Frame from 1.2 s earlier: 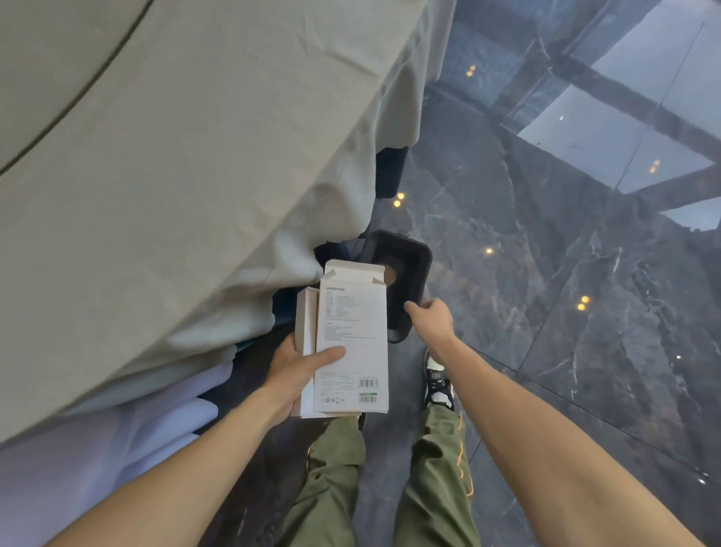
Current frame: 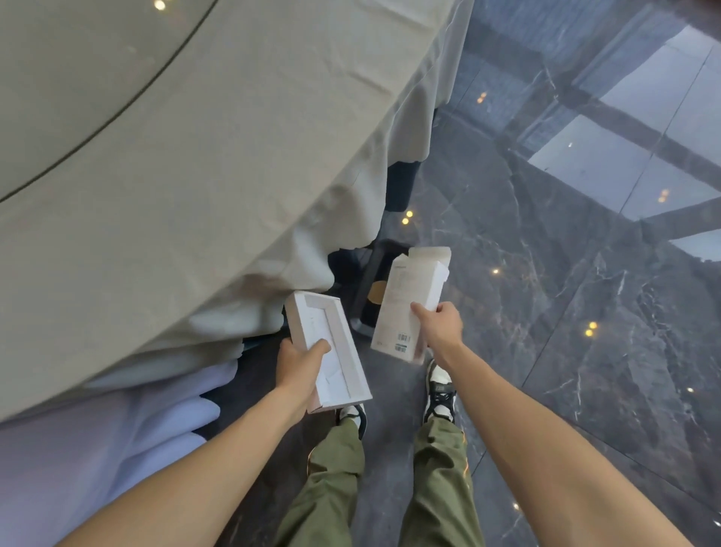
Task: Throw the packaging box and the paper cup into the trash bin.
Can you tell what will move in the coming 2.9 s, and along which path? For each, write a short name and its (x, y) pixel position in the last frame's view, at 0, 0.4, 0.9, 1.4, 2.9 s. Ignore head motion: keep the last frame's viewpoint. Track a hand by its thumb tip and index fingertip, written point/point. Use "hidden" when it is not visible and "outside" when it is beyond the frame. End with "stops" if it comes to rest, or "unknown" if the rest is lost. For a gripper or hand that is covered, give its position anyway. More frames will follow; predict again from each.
white printed packaging box sleeve: (409, 306) (389, 280) (389, 280) (378, 271) hidden
white inner box tray: (329, 351) (351, 332) (347, 327) (342, 321) (395, 309)
left hand: (326, 345)/(310, 340) (352, 328)/(338, 320) (345, 323)/(335, 320) (335, 316)/(327, 315) (371, 327)/(371, 331)
right hand: (415, 304)/(425, 313) (399, 323)/(401, 333) (385, 308)/(397, 320) (382, 307)/(384, 310) (411, 324)/(411, 322)

